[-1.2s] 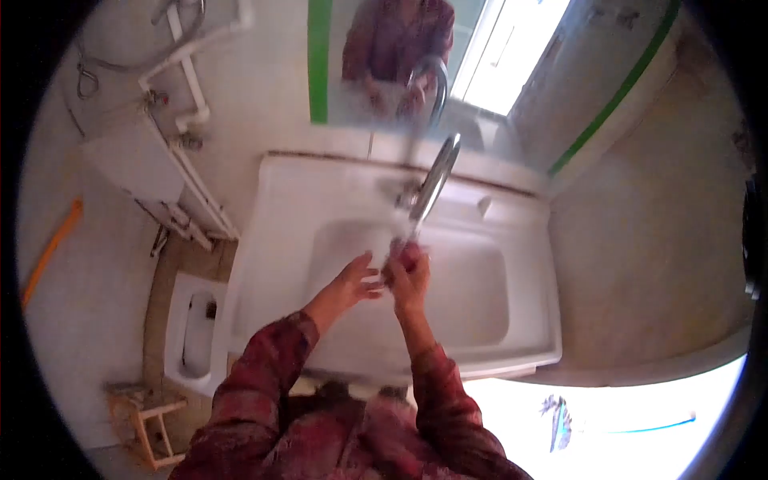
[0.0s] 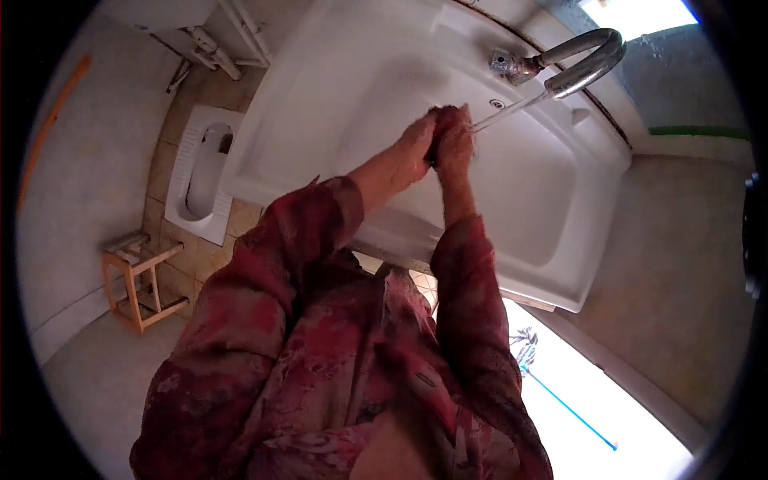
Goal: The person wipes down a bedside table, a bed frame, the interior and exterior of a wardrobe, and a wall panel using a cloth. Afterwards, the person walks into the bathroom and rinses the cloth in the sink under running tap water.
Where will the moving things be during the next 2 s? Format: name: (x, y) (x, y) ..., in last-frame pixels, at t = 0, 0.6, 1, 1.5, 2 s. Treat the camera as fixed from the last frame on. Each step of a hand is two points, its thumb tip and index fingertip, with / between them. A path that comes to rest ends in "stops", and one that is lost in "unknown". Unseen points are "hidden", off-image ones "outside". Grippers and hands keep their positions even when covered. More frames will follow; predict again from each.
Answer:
small dark red cloth: (443, 130) (461, 121) (453, 134) (442, 150) (476, 134)
left hand: (441, 107)/(455, 119) (476, 126)/(463, 97) (465, 145)/(461, 143) (469, 127)/(451, 149) (483, 118)/(491, 137)
right hand: (450, 117)/(448, 110) (474, 130)/(455, 111) (460, 147)/(442, 134) (434, 140)/(419, 144) (479, 133)/(487, 131)

